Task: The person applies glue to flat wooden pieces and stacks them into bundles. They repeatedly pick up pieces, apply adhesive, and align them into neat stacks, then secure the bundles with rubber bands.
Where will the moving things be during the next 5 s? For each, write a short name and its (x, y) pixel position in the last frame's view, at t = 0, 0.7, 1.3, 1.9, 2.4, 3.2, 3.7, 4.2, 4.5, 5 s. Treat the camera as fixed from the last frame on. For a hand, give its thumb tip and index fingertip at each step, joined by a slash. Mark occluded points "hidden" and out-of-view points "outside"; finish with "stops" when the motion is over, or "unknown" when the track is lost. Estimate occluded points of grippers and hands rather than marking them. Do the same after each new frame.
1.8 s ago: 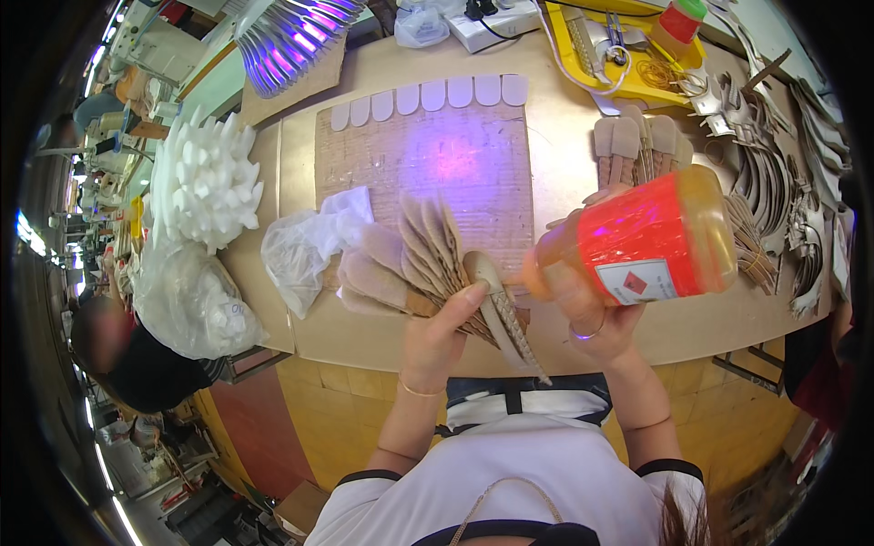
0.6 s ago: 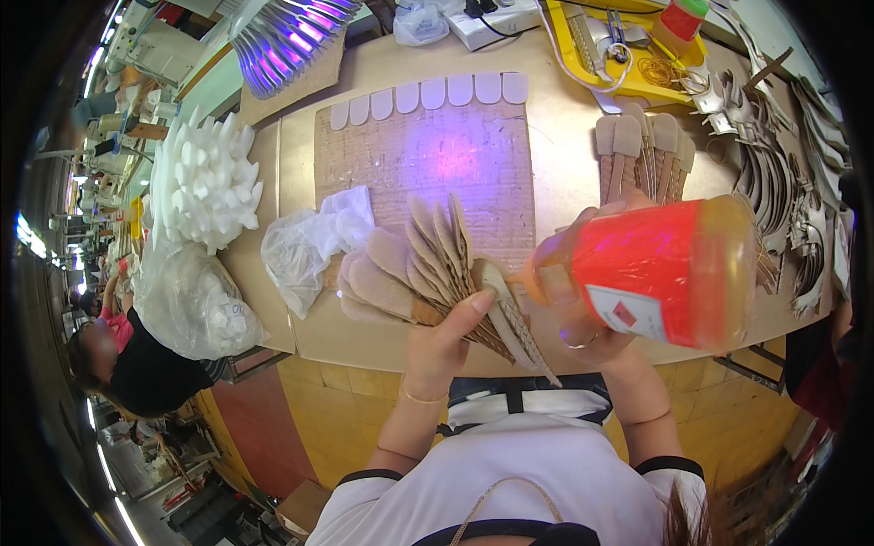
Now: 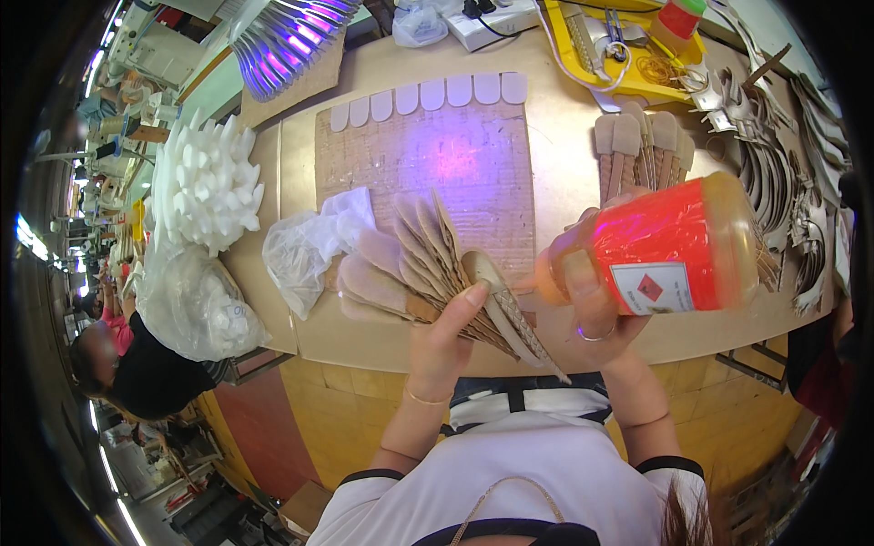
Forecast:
glue bottle with red label: (650, 251) (654, 260) (668, 269) stops
large fanned bundle of tan strips: (430, 277) (414, 271) (420, 329) (422, 338) (417, 301) (454, 280) (433, 249) (430, 236) (416, 238) (419, 244)
handful of braided tan strips: hidden hidden hidden hidden hidden hidden hidden hidden (634, 161) (655, 180)
left hand: (471, 292)/(453, 247) (457, 283)/(436, 248) (480, 328)/(468, 295) (489, 321)/(477, 292) (461, 293)/(441, 264) (484, 303)/(481, 256) (468, 258)/(467, 226) (466, 235)/(449, 212) (459, 246)/(446, 221) (461, 252)/(450, 230)
right hand: (544, 292)/(568, 229) (652, 300)/(680, 251) (486, 324)/(502, 295) (493, 312)/(506, 301) (499, 286)/(500, 265) (498, 250)/(495, 245) (471, 218)/(483, 182) (580, 165)/(613, 138) (606, 178)/(638, 139) (673, 174)/(658, 158)

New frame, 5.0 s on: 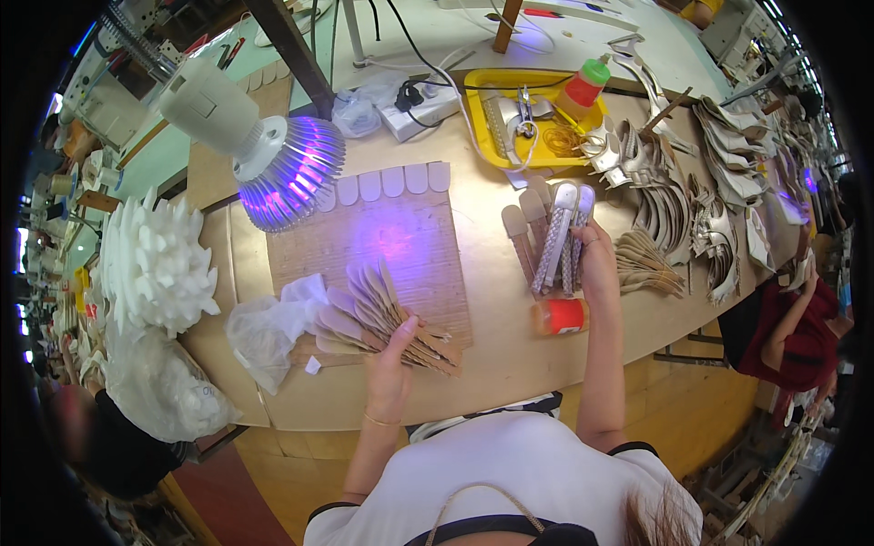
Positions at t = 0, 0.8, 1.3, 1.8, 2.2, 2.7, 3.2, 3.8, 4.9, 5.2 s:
large fanned bundle of tan strips: (376, 321) (407, 306) (409, 318) (409, 316) (407, 321) (412, 320) (410, 322) (422, 335) (437, 343) (446, 349)
handful of braided tan strips: (563, 235) (482, 284) (481, 298) (498, 291) (454, 316) (500, 316) (469, 322) (459, 335) hidden hidden
left hand: (411, 323)/(399, 305) (444, 325)/(440, 287) (447, 334)/(445, 302) (427, 330)/(436, 297) (443, 346)/(436, 304) (433, 339)/(437, 300) (444, 341)/(442, 305) (449, 358)/(449, 324) (452, 367)/(441, 338) (441, 366)/(436, 346)
right hand: (578, 228)/(564, 215) (482, 303)/(471, 258) (453, 316)/(471, 272) (490, 274)/(482, 257) (451, 306)/(452, 288) (470, 290)/(453, 288) (458, 262)/(441, 226) (431, 299)/(442, 265) (437, 356)/(448, 278) (461, 342)/(468, 284)

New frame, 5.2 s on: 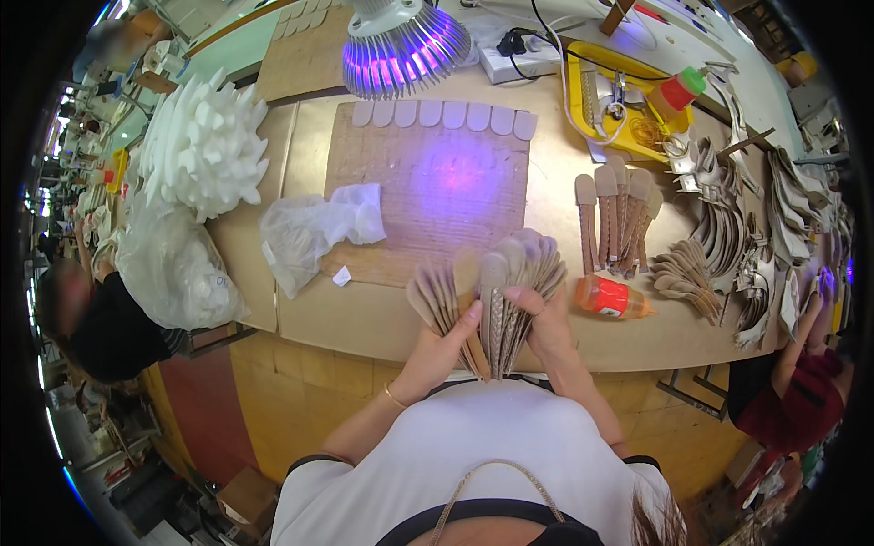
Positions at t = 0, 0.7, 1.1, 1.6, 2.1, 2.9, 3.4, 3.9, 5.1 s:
large fanned bundle of tan strips: (488, 293) (496, 291) (492, 299) (472, 289) (443, 260) (435, 244) (446, 245) (461, 250) (434, 248)
braided metallic strip: hidden hidden hidden hidden hidden (540, 221) (505, 248) (499, 251) hidden
left hand: (478, 310)/(477, 289) (509, 335)/(494, 287) (520, 364)/(520, 332) (516, 340)/(515, 318) (481, 300)/(485, 282) (470, 287)/(478, 263) (482, 295)/(491, 256) (492, 292)/(495, 265) (472, 277)/(477, 258)
right hand: (508, 289)/(527, 237) (490, 291)/(519, 235) (501, 278)/(512, 240) (488, 258)/(490, 231) (580, 219)/(599, 215) (547, 240)/(544, 209) (514, 269)/(507, 231) (506, 260)/(511, 226) (522, 255)/(522, 245)

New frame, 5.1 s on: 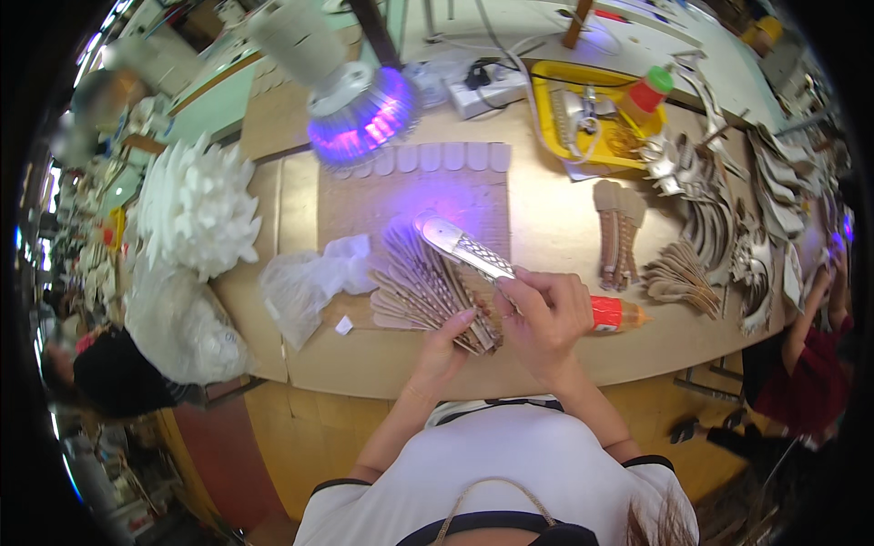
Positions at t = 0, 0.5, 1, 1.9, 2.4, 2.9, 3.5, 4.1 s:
large fanned bundle of tan strips: (427, 289) (412, 288) (419, 287) (413, 283) (406, 276) (405, 283) stops
small bunch of tan strips: (619, 232) (619, 232) (619, 232) (619, 232) (619, 232) (574, 226) (564, 241) (558, 236)
braided metallic strip: (471, 253) (454, 269) (469, 268) hidden hidden hidden hidden hidden
left hand: (467, 313)/(470, 293) (451, 319)/(464, 290) (468, 321)/(463, 292) (467, 331)/(477, 307) (439, 328)/(453, 306) (447, 334)/(460, 313) (454, 343)/(458, 319) (454, 337)/(458, 316)
right hand: (509, 288)/(506, 281) (490, 305)/(489, 285) (481, 306)/(485, 277) (473, 330)/(464, 285) (618, 235)/(642, 229) (575, 249)/(579, 238) (556, 272)/(558, 256) (547, 268)/(564, 235)

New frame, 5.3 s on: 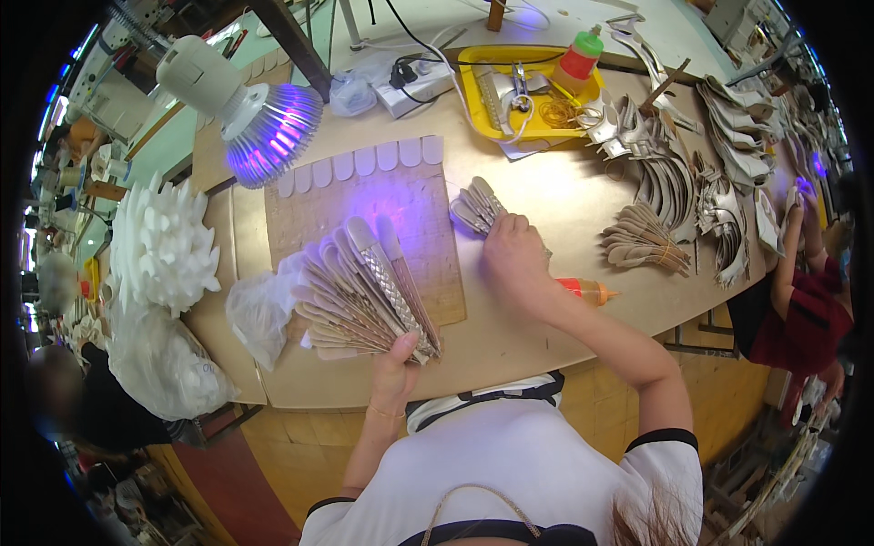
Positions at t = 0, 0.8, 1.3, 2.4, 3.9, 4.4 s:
large fanned bundle of tan strips: (365, 298) (395, 322) (433, 311) (425, 418) (426, 435) (385, 377)
small bunch of tan strips: (486, 216) (455, 306) hidden hidden hidden hidden
left hand: (403, 330)/(413, 318) (449, 355)/(436, 325) (466, 352)/(460, 328) (445, 488)/(454, 446) (428, 461)/(436, 431) (382, 386)/(394, 343)
right hand: (503, 244)/(508, 223) (458, 313)/(448, 286) (430, 345)/(453, 283) (465, 444)/(433, 389) (445, 448)/(440, 393) (368, 355)/(368, 305)

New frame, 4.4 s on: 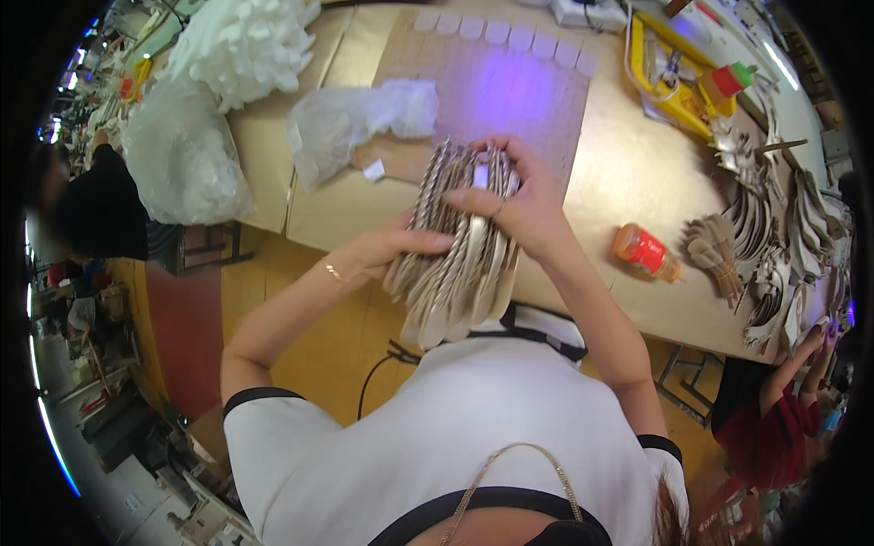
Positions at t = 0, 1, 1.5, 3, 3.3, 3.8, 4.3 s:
large fanned bundle of tan strips: (457, 239) (514, 145) (545, 215) (529, 234) (533, 240) (532, 259) (532, 269)
bunch of silvery braided strips: hidden (634, 190) (640, 172) stops
left hand: (452, 245)/(475, 212) (515, 130)/(528, 132) (550, 216)/(559, 200) (513, 236)/(517, 228) (519, 241)/(517, 237) (521, 268)/(525, 254) (536, 285)/(538, 258)
right hand: (461, 200)/(478, 155) (633, 141)/(621, 108) (591, 173)/(607, 131) (542, 214)/(568, 176) (540, 216)/(566, 169) (546, 227)/(563, 186) (550, 263)/(537, 252)

